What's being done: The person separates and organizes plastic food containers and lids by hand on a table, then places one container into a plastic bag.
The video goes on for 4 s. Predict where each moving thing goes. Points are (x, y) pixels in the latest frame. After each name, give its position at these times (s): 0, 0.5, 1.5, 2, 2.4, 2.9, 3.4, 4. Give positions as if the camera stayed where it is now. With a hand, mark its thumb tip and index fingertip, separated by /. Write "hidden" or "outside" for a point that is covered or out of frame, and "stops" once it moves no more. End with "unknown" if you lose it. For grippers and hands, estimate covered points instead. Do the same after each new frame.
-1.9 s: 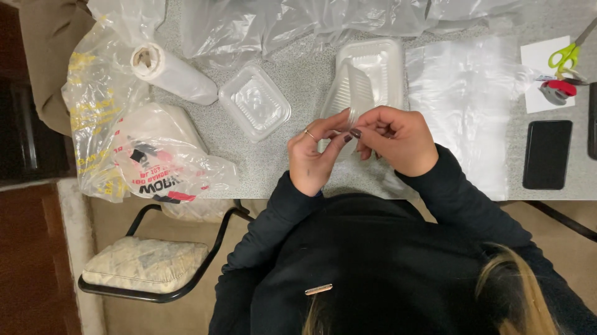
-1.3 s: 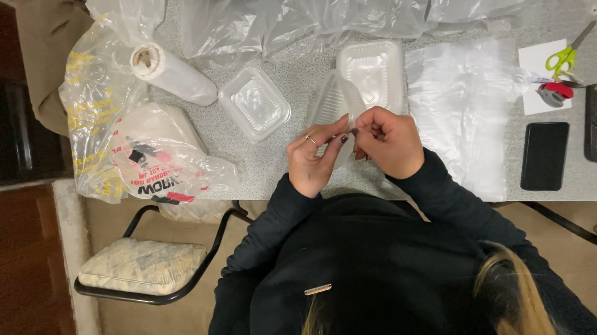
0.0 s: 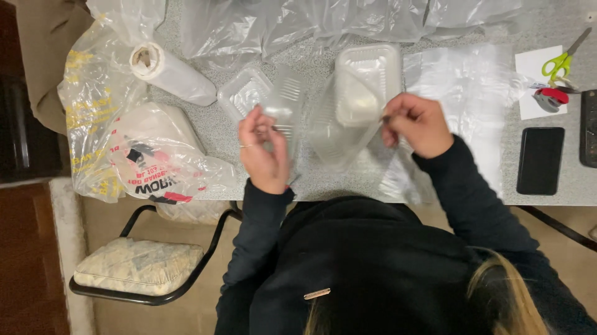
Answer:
stack of whitish plastic containers: (368, 85) (368, 85) (368, 85) (390, 78) (373, 105) (358, 113) stops
clear plastic bag: hidden hidden hidden hidden hidden hidden (460, 117) (478, 111)
clear plastic container: (283, 121) (229, 154) (243, 108) hidden hidden hidden hidden hidden
clear plastic container: (343, 119) (363, 82) hidden hidden hidden hidden hidden hidden
left hand: (273, 129)/(255, 109) (226, 149)/(195, 132) (270, 94)/(247, 69) (340, 89)/(327, 72) (324, 121)/(320, 105) (317, 128)/(311, 116) (312, 134)/(308, 116) (312, 133)/(312, 114)
right hand: (390, 120)/(387, 118) (404, 50)/(398, 54) (410, 135)/(412, 129) (403, 77)/(406, 73) (381, 113)/(382, 101) (388, 123)/(398, 109) (411, 136)/(433, 124) (463, 124)/(466, 124)

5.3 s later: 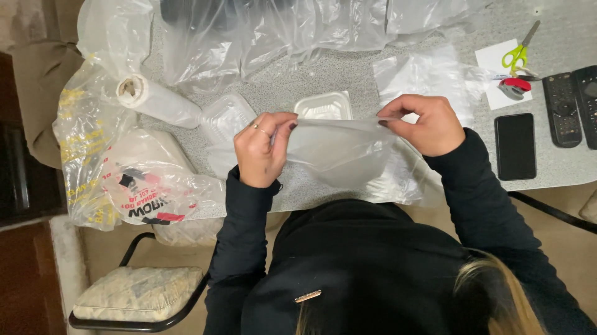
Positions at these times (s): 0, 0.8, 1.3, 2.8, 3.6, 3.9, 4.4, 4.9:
clear plastic bag: (331, 149) (341, 154) (342, 124) (321, 94) (317, 96) (321, 106) (326, 115) (336, 122)
left hand: (291, 122)/(293, 117) (288, 156)/(286, 142) (272, 151)/(284, 141) (304, 137)/(316, 95) (323, 123)/(304, 98) (323, 128)/(302, 92) (272, 143)/(276, 120) (312, 122)/(316, 111)
right hand: (387, 123)/(383, 115) (390, 110)/(373, 117) (426, 92)/(391, 96) (341, 114)/(340, 104) (334, 129)/(330, 120) (342, 120)/(340, 120) (378, 82)/(380, 83) (332, 136)/(336, 123)

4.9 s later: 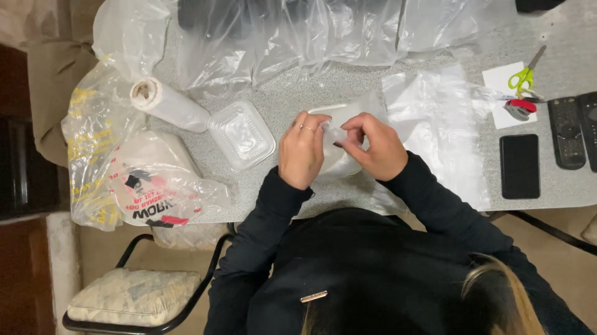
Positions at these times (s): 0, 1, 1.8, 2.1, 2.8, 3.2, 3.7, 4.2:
stack of whitish plastic containers: (336, 141) (336, 141) (336, 141) (336, 141) (336, 141) (336, 141) (333, 136) (414, 107)
clear plastic bag: (347, 128) (329, 111) (363, 96) (361, 96) (348, 81) (308, 69) (259, 82) (265, 84)
left hand: (324, 127)/(328, 117) (289, 120)/(282, 88) (360, 177)/(369, 150) (364, 188)/(379, 157) (295, 151)/(304, 130) (275, 134)/(286, 123) (256, 123)/(259, 95) (270, 122)/(291, 97)
right hand: (342, 142)/(348, 129) (384, 159)/(381, 158) (332, 78)/(383, 25) (342, 63)/(373, 29) (323, 104)/(371, 31) (322, 157)/(301, 140) (349, 141)/(360, 137) (439, 124)/(447, 90)

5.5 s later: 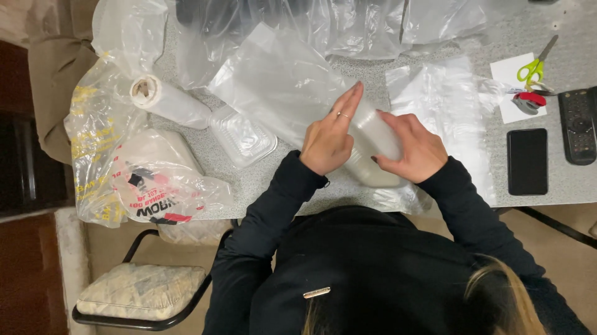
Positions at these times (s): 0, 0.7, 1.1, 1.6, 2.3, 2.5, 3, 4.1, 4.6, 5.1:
stack of whitish plastic containers: (373, 144) (369, 125) (369, 125) (371, 115) (360, 100) (355, 91) (380, 38) outside outside hidden
stack of clear plastic containers: (244, 134) (244, 134) (244, 134) (244, 134) (244, 134) (244, 134) (244, 134) (244, 134) (244, 134) (228, 137)
clear plastic bag: (285, 88) (343, 60) (364, 60) (364, 74) (356, 97) (366, 109) (380, 65) outside (366, 5) (376, 20)
left hand: (342, 135)/(358, 82) (319, 151)/(323, 144) (329, 142)/(316, 117) (320, 147)/(323, 136) (353, 177)/(364, 174) (367, 196)/(377, 197) (348, 163)/(351, 156) (317, 79)/(319, 74) (282, 136)/(282, 122) (270, 162)/(260, 148)
right hand: (377, 160)/(382, 109) (400, 120)/(394, 101) (398, 121)/(390, 104) (401, 124)/(393, 113) (380, 132)/(372, 128) (376, 128)/(370, 129) (382, 56)/(364, 76) outside (368, 23)/outside (354, 68)/(364, 66)

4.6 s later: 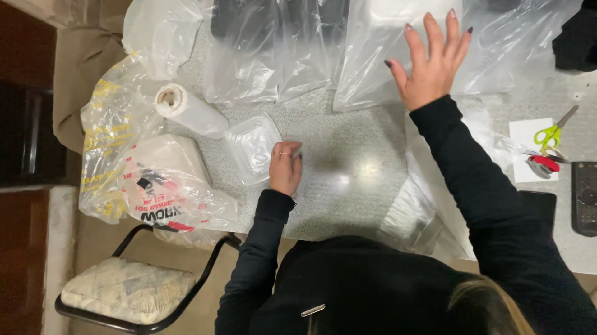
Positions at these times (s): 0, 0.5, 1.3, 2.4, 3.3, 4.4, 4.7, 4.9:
stack of clear plastic containers: (255, 150) (254, 148) (339, 168) (328, 172) (437, 165) (346, 170) (222, 147) (226, 151)
clear plastic bag: (396, 51) (399, 65) (384, 102) stops
clear plastic container: hidden hidden hidden (317, 160) (323, 145) (339, 146) (343, 147) (345, 148)
left hand: (296, 156)/(298, 144) (279, 178)/(271, 163) (332, 211)/(340, 204) (340, 193)/(341, 182) (340, 151)/(329, 128) (318, 185)/(340, 167) (201, 170)/(228, 146) (197, 178)/(221, 151)
right hand: (396, 68)/(409, 33) (374, 103)/(383, 102) (364, 177)/(371, 149) (342, 209)/(359, 166) (469, 178)/(475, 157) (382, 174)/(376, 165) (381, 156)/(392, 146) (366, 165)/(377, 157)

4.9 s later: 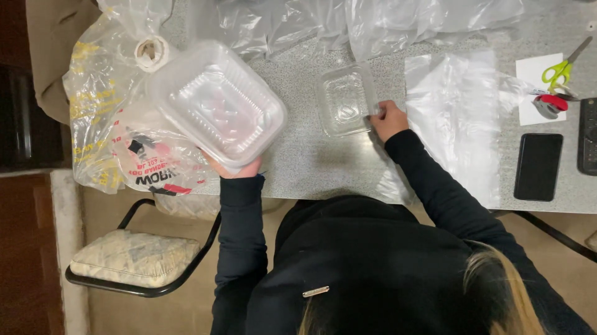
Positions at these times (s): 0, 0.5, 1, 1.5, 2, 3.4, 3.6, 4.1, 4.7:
stack of clear plastic containers: (219, 105) (281, 101) (314, 97) (324, 92) (325, 92) (325, 90) (325, 90) (322, 91) (268, 88)
clear plastic container: (347, 100) (367, 103) stops
clear plastic container: hidden hidden hidden hidden hidden hidden hidden (344, 94) (423, 43)
left hand: (192, 137)/(214, 107) (259, 134)/(272, 106) (301, 120)/(307, 97) (326, 116)/(308, 84) (326, 117)/(311, 87) (350, 144)/(305, 82) (350, 145)/(306, 81) (339, 149)/(300, 84) (283, 141)/(254, 93)
right hand: (370, 116)/(382, 107) (385, 127)/(388, 126) (389, 122)/(395, 112) (352, 163)/(357, 139) (358, 158)/(357, 142) (360, 146)/(356, 126) (361, 147)/(357, 127) (382, 136)/(377, 110) (439, 109)/(443, 97)

